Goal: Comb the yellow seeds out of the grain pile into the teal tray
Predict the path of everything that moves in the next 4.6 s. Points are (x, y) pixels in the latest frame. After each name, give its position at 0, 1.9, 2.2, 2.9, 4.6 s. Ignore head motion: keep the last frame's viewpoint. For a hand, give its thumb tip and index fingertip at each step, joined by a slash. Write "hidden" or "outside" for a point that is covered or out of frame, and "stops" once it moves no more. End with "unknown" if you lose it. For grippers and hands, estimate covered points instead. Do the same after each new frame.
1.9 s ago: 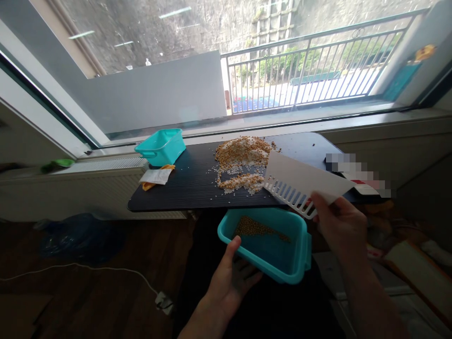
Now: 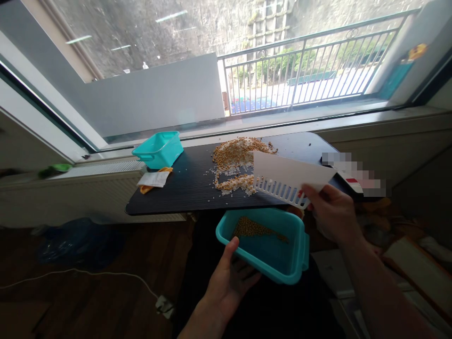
white slotted comb card: (290, 178) (289, 175) (296, 171) (282, 178) (288, 181)

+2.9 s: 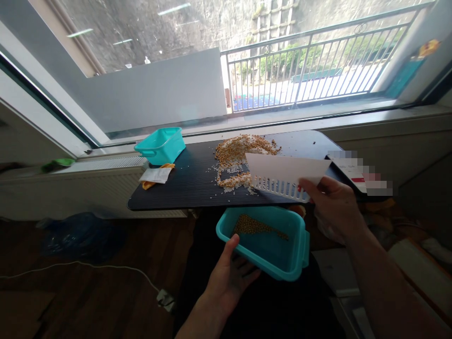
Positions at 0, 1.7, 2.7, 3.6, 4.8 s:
teal tray with seeds: (263, 242) (264, 241) (263, 241) (262, 240) (254, 239)
white slotted comb card: (285, 176) (292, 179) (295, 177) (287, 176) (286, 176)
right hand: (302, 181)/(302, 182) (300, 188)/(298, 191) (304, 184)/(304, 188) (298, 185)/(297, 186) (295, 184)/(295, 187)

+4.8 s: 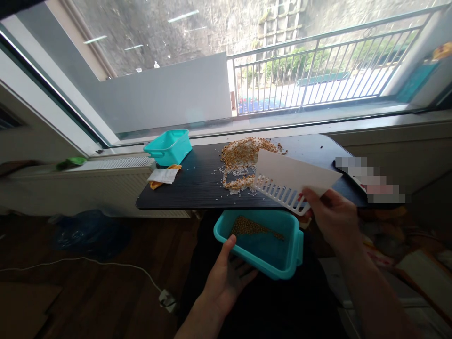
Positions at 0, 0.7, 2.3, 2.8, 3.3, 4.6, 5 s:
teal tray with seeds: (258, 242) (263, 241) (266, 243) (267, 243) stops
white slotted comb card: (292, 180) hidden hidden (317, 178) (323, 172) (305, 172) (311, 172)

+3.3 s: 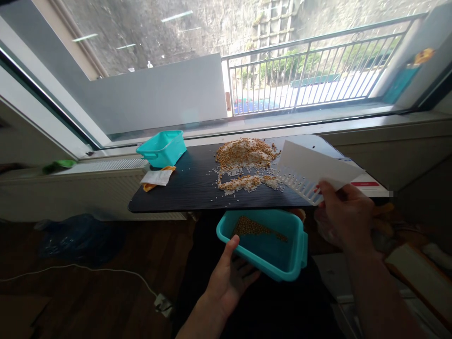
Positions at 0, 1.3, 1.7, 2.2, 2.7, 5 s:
white slotted comb card: (315, 171) (298, 172) (303, 172) (300, 177) hidden (304, 178)
right hand: (321, 181)/(319, 186) (306, 178)/(305, 180) (310, 179)/(310, 184) (311, 183)/(310, 186) unknown

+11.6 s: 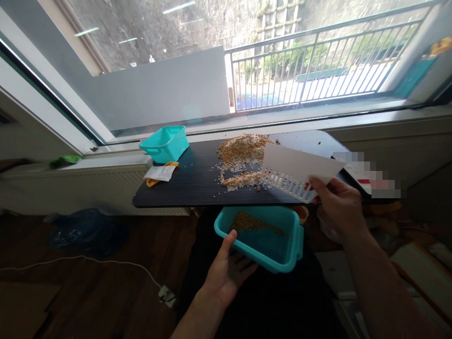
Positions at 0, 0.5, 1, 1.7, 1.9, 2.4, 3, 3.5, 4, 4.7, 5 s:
teal tray with seeds: (258, 236) (259, 237) (259, 237) (252, 237) (250, 236) (221, 233) (247, 239) stops
white slotted comb card: (299, 171) (288, 174) (283, 173) (261, 184) (263, 181) (248, 186) (273, 176) (270, 167) (270, 173) (266, 178) (264, 179)
left hand: (233, 229)/(244, 235) (234, 230)/(245, 236) (233, 230)/(244, 235) (228, 231)/(239, 234) (226, 230)/(237, 234) (200, 234)/(211, 236) (221, 234)/(233, 238) (225, 233)/(237, 237) stops
right hand: (310, 177)/(310, 180) (301, 182)/(301, 184) (295, 179)/(294, 181) (279, 188)/(278, 192) (279, 188)/(278, 191) (265, 191)/(265, 192) (281, 181)/(281, 185) (281, 174)/(280, 177) (282, 178)/(281, 180) (279, 183)/(278, 185) (277, 183)/(276, 185)

